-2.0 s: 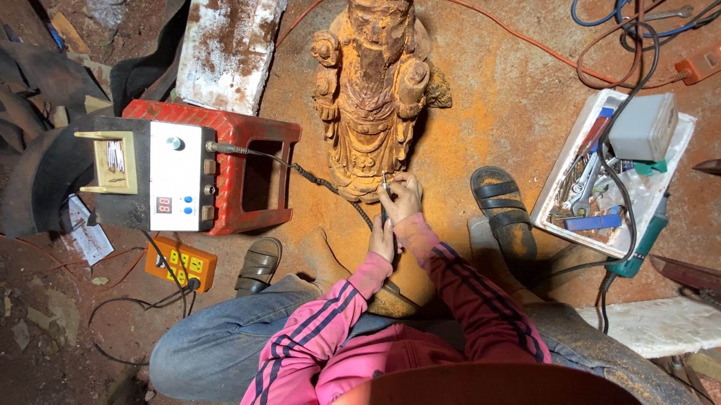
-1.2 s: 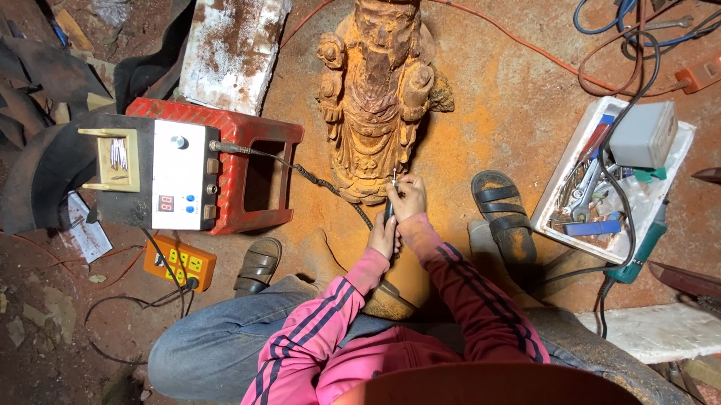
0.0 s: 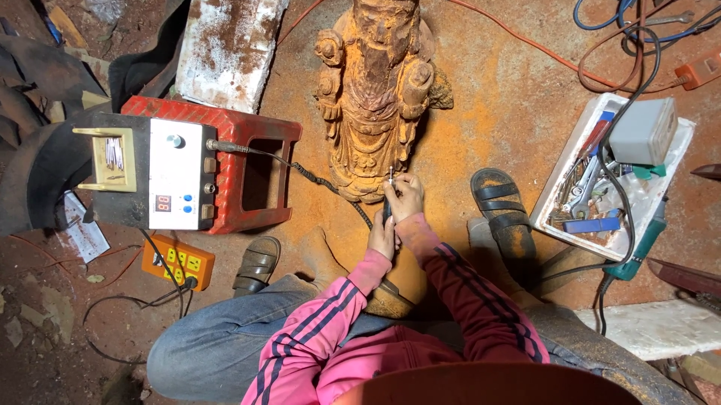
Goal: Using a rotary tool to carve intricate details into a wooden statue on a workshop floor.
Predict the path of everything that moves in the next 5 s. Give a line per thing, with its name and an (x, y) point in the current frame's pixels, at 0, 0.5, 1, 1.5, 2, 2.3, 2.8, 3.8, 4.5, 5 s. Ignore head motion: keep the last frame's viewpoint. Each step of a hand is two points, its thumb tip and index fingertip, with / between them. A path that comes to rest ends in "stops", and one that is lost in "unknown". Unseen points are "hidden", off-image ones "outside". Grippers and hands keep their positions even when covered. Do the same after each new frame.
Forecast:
black rotary tool handpiece: (388, 205) (386, 205) (387, 205) (390, 203) (390, 200) (390, 199) (391, 199) (394, 204) (395, 210) (391, 228)
round-tipped metal carving bit: (391, 171) (387, 174) (392, 170) (396, 168) (396, 164) (397, 164) (397, 164) (399, 169) (400, 176) (394, 196)
left hand: (390, 216)/(390, 211) (389, 217)/(390, 210) (391, 215)/(391, 209) (394, 213)/(395, 210) (394, 211)/(395, 206) (393, 210)/(394, 205) (393, 210)/(394, 205) (397, 215)/(398, 212) (396, 222)/(399, 218) (394, 239)/(395, 239)
right hand: (384, 184)/(391, 196) (382, 185)/(390, 194) (385, 181)/(391, 191) (389, 179)/(394, 191) (391, 176)/(396, 191) (390, 176)/(396, 191) (390, 174)/(395, 189) (392, 179)/(395, 192) (391, 186)/(399, 203) (387, 205)/(397, 218)

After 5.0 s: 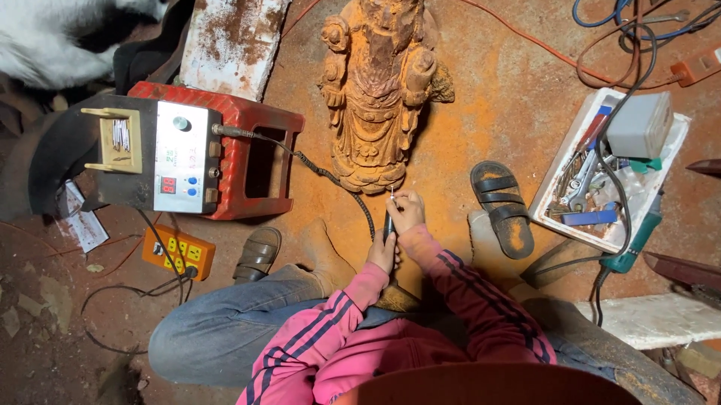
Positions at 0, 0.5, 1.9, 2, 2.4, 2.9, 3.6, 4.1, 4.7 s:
black rotary tool handpiece: (389, 223) (390, 227) (386, 228) (386, 232) (390, 232) (251, 189) (118, 157) (91, 146) (209, 294)
round-tipped metal carving bit: (392, 191) (391, 194) (381, 195) (380, 199) (384, 200) (300, 174) (84, 106) (58, 106) (149, 263)
left hand: (392, 234)/(393, 235) (392, 235)/(393, 237) (395, 233)/(392, 229) (399, 234)/(395, 232) (404, 234)/(401, 235) (257, 217)/(243, 202) (147, 174)/(140, 173) (115, 159)/(106, 163) (206, 292)/(217, 281)
right hand: (385, 200)/(395, 213) (384, 205)/(395, 216) (376, 205)/(389, 217) (374, 210)/(388, 221) (376, 212)/(391, 223) (361, 197)/(362, 202) (343, 194)/(344, 196) (313, 205)/(314, 205) (247, 163)/(243, 157)

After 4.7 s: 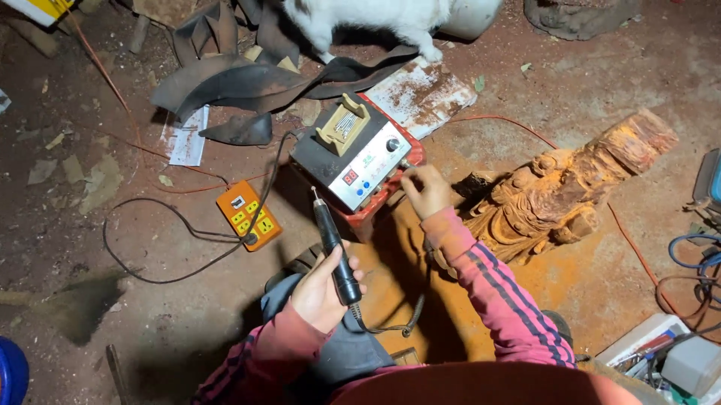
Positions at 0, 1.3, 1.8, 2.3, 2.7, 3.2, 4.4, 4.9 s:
black rotary tool handpiece: (336, 250) (345, 247) (352, 255) (343, 254) (336, 249) (383, 240) (463, 244) (459, 229)
round-tipped metal carving bit: (314, 192) (322, 190) (329, 196) (319, 196) (309, 190) (365, 179) (459, 182) (492, 190)
left hand: (339, 247)/(345, 245) (345, 244)/(355, 238) (355, 254)/(362, 246) (344, 254)/(354, 246) (351, 257)/(348, 240) (409, 251)/(396, 240) (492, 261)/(475, 244) (485, 263)/(467, 244)
right hand: (402, 178)/(404, 172) (392, 148)/(389, 143) (348, 144)/(352, 140) (353, 138)/(352, 133) (360, 159)/(362, 158) (406, 251)/(408, 252) (499, 257)/(501, 241) (503, 266)/(499, 258)

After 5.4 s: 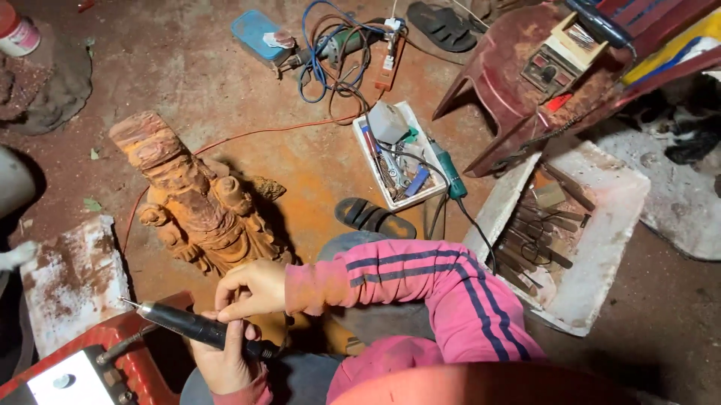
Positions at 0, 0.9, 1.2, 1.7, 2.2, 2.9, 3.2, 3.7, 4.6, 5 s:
black rotary tool handpiece: (197, 327) (275, 298) (280, 261) (290, 244) (281, 245) (282, 256) (281, 258) (281, 260) (274, 261) (275, 262)
round-tipped metal carving bit: (128, 301) hidden hidden hidden (244, 205) (249, 213) (248, 214) (246, 215) (239, 217) (240, 219)
left hand: (236, 319)/(220, 319) (299, 313)/(280, 310) (308, 284)/(282, 277) outside outside outside outside outside outside outside
right hand: (230, 317)/(226, 313) (278, 280)/(275, 286) (283, 256)/(277, 256) (270, 224)/(273, 233) (267, 225)/(266, 238) (270, 238)/(270, 250) (268, 239)/(270, 252) (266, 240)/(268, 253) (259, 242)/(263, 255) (259, 244)/(262, 256)

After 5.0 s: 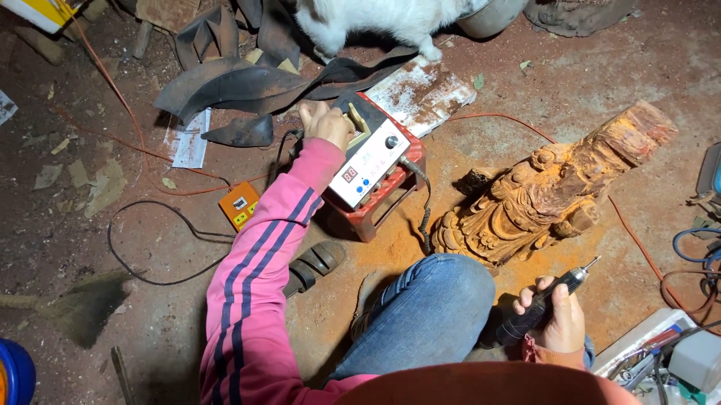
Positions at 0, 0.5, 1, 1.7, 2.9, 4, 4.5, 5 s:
black rotary tool handpiece: (544, 304) (544, 305) (540, 304) (533, 310) (529, 358) hidden hidden hidden
round-tipped metal carving bit: (593, 262) (592, 264) (590, 264) hidden (568, 328) hidden hidden hidden
left hand: (347, 130)/(343, 130) (339, 119)/(342, 126) (304, 154)/(301, 145) (329, 176)/(321, 161) (502, 397)/(484, 394) unknown
right hand: (566, 286)/(545, 287) (563, 288)/(544, 287) (559, 289)/(541, 287) (551, 296)/(537, 289) (502, 364)/(509, 381) (347, 152)/(344, 137) (339, 148)/(339, 149) (356, 192)/(361, 190)

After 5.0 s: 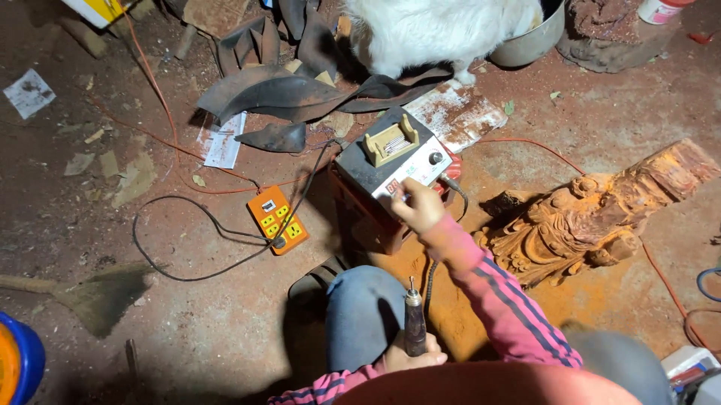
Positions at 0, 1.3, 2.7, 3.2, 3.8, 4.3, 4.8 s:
black rotary tool handpiece: hidden (474, 320) (444, 310) (453, 321) (433, 306) (423, 308) (454, 328)
round-tipped metal carving bit: hidden (512, 287) (476, 284) hidden hidden (413, 181) (413, 181)
thin metal carving bit: hidden hidden hidden hidden (457, 229) (482, 269) (507, 309)
right hand: (392, 200)/(397, 198) (472, 335)/(475, 334) (472, 285)/(464, 282) (405, 207)/(396, 194) (455, 241)/(452, 229) (450, 316)/(446, 308) (517, 304)/(519, 298)

